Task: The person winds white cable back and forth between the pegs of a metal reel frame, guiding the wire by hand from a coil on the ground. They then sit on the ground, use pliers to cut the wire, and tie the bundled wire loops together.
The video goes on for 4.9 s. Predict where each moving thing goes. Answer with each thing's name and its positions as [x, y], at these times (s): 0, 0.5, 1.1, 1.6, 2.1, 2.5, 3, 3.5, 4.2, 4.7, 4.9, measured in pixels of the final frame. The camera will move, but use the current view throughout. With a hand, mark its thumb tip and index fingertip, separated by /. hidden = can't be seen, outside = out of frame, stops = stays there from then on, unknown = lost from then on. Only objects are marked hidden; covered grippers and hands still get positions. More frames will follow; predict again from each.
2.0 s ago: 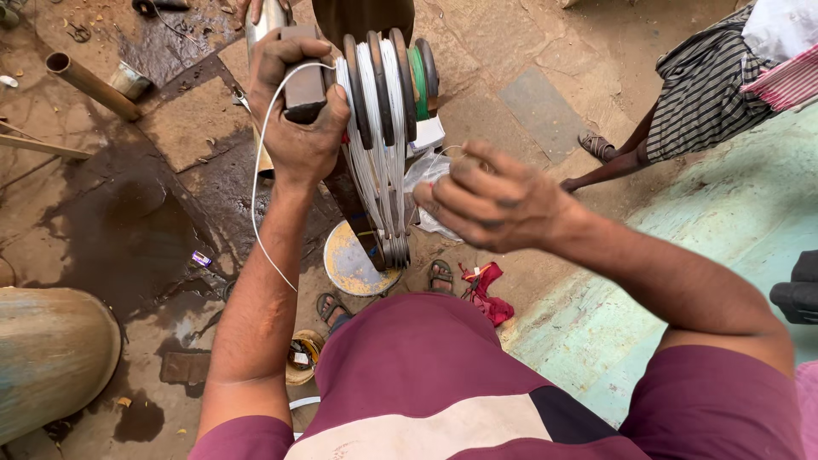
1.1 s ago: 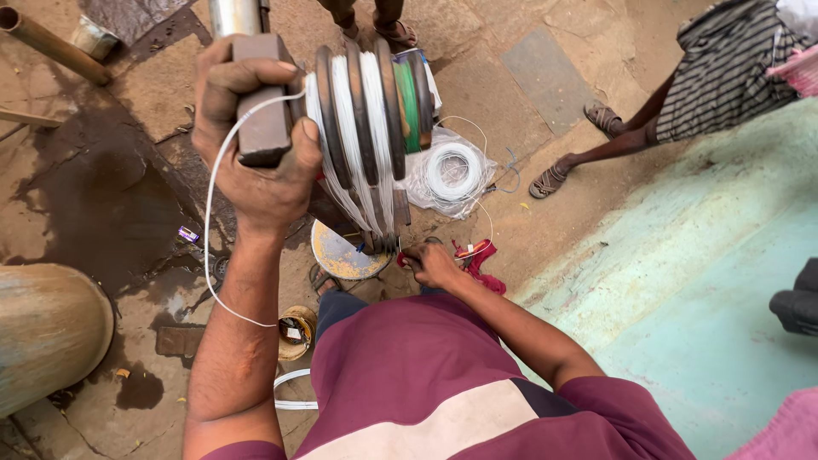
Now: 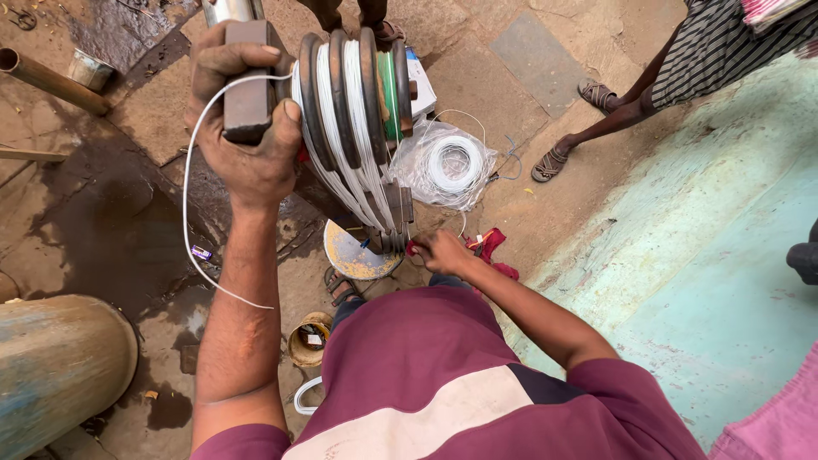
white cable: [404, 217] [405, 211] [406, 203] [404, 101] [408, 201] [413, 58] [408, 203] [414, 103] [404, 153] [409, 170] [403, 198]
small red cloth scrap: [412, 248] [414, 242] [417, 232] [407, 69] [418, 243] [410, 21] [415, 246] [405, 49] [407, 216] hidden hidden
left hand: [299, 112]/[276, 68] [324, 101]/[302, 57] [310, 85]/[282, 42] [321, 135]/[298, 90] [311, 92]/[288, 52] [329, 121]/[305, 80] [314, 108]/[292, 66] [327, 135]/[305, 93] [318, 84]/[294, 50] [329, 141]/[305, 99] [315, 123]/[291, 78]

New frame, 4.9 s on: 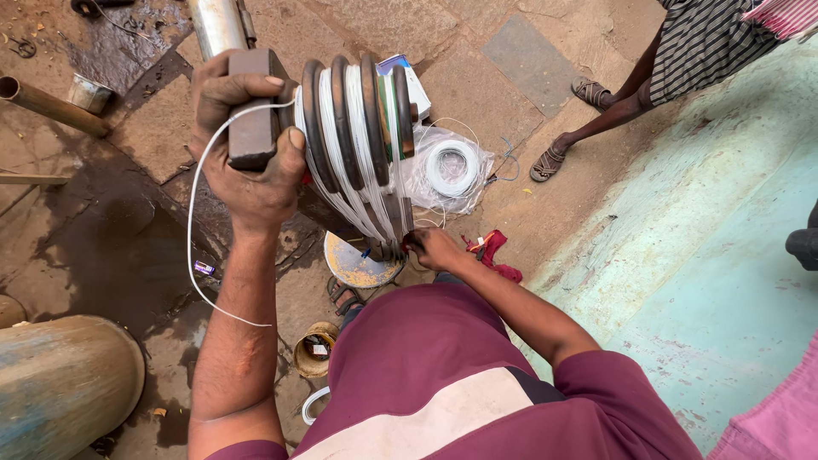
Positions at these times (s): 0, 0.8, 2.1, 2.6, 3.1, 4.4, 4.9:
white cable: [401, 204] [399, 150] [391, 194] [382, 193] [383, 210] [383, 184] [385, 201]
left hand: [304, 136]/[279, 93] [308, 156]/[287, 117] [297, 148]/[277, 108] [288, 142]/[256, 91] [345, 216]/[365, 116] [314, 288]/[320, 186] [291, 305]/[297, 207]
right hand: [413, 244]/[409, 236] [397, 155]/[400, 144] [408, 212]/[401, 203] [408, 218]/[400, 208] [407, 221]/[396, 208] [453, 187]/[451, 187] [422, 194]/[438, 192]

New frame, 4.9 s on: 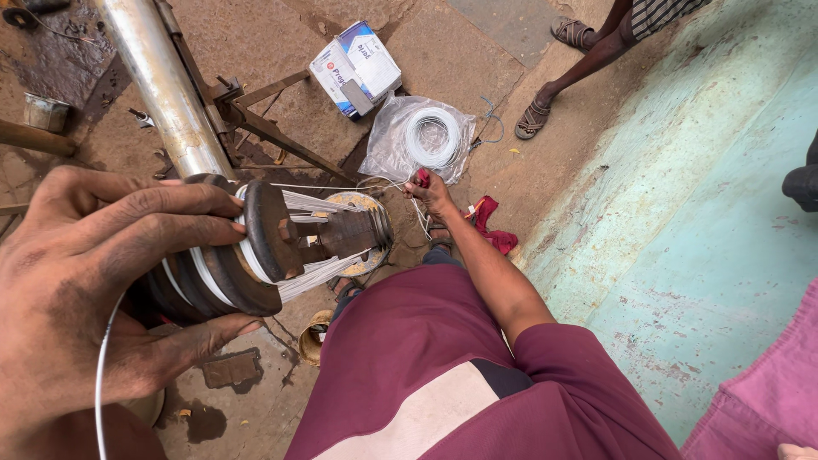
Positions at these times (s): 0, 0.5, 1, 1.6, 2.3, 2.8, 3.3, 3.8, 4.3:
white cable: [358, 188] [399, 199] [404, 238] [406, 244] [568, 203] [567, 181] [573, 185] [562, 180] [531, 227]
small red cloth scrap: [421, 178] [466, 202] hidden hidden [767, 189] [805, 186] outside outside [780, 182]
left hand: [235, 334]/[219, 234] [179, 300]/[176, 209] [189, 328]/[184, 232] [175, 353]/[168, 255] [186, 343]/[181, 244] [179, 340]/[182, 238] [179, 328]/[185, 229] [198, 302]/[189, 208] [209, 312]/[177, 219]
right hand: [395, 175]/[411, 171] [440, 205]/[453, 204] [448, 237]/[438, 241] [443, 244]/[449, 242] [736, 174]/[768, 179] [762, 171]/[813, 177] outside outside [720, 175]/[758, 191]

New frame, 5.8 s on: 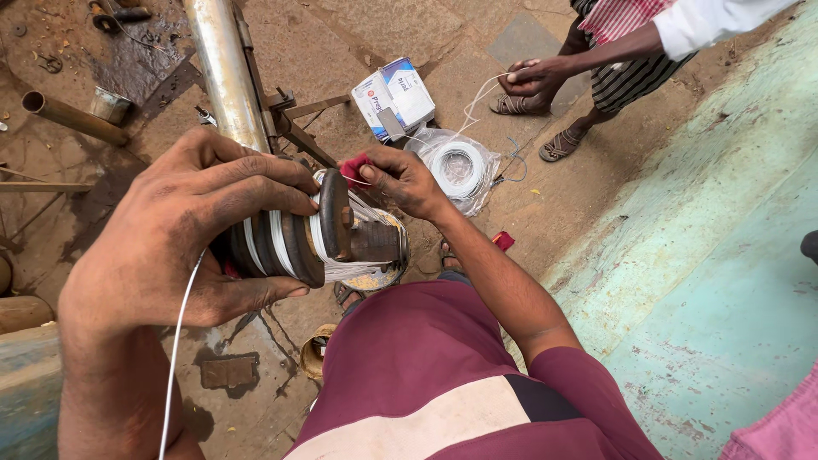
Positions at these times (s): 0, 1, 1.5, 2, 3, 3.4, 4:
white cable: [358, 181] [365, 191] [367, 168] [376, 193] [380, 213] [441, 213] [450, 211]
small red cloth scrap: [355, 170] [375, 197] [389, 170] [399, 205] hidden hidden hidden
left hand: [291, 297]/[304, 205] [300, 291]/[315, 200] [288, 300]/[304, 205] [285, 301]/[298, 208] [271, 273]/[279, 173] [274, 269]/[283, 162] [280, 259]/[268, 125]
right hand: [363, 173]/[346, 167] [377, 203]/[375, 188] [395, 173]/[391, 164] [403, 204]/[395, 193] [396, 226]/[391, 217] [400, 240]/[394, 228] [399, 241]/[393, 230]

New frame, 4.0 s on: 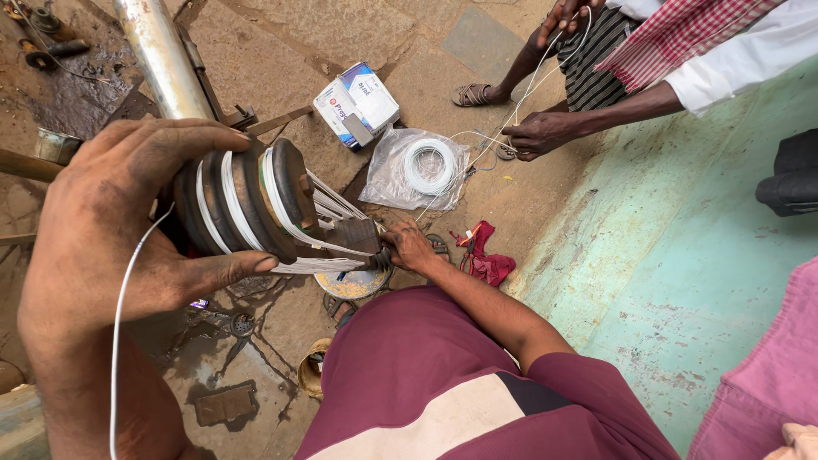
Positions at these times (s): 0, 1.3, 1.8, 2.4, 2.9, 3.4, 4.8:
white cable: [428, 207] [430, 211] [431, 211] [432, 214] [433, 212] [434, 209] [502, 205]
left hand: [264, 274]/[232, 139] [271, 282]/[235, 153] [270, 285]/[236, 154] [279, 287]/[250, 158] [276, 287]/[244, 156] [275, 292]/[242, 161] [205, 289]/[166, 250]

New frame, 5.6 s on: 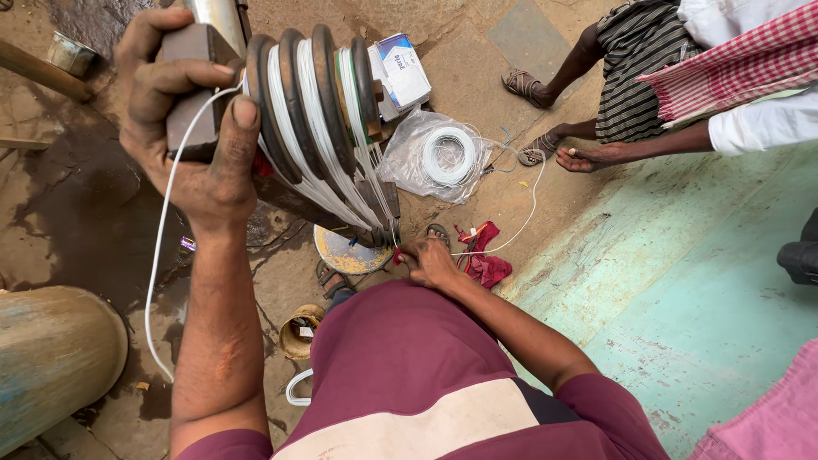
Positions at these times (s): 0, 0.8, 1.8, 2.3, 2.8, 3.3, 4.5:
white cable: [492, 250] [373, 34] [390, 136] [383, 171] [384, 196] [367, 30] [383, 114]
small red cloth scrap: [400, 257] outside hidden hidden hidden outside [397, 113]
left hand: [257, 113]/[231, 83] [284, 113]/[271, 77] [296, 101]/[280, 64] [279, 129]/[263, 92] [261, 98]/[247, 61] [277, 125]/[266, 89] [288, 113]/[272, 75]
right hand: [406, 256]/[401, 248] [393, 1]/[381, 8] [411, 152]/[406, 132] [393, 184]/[386, 178] [417, 253]/[407, 233] [394, 4]/[372, 4] [425, 83]/[408, 72]

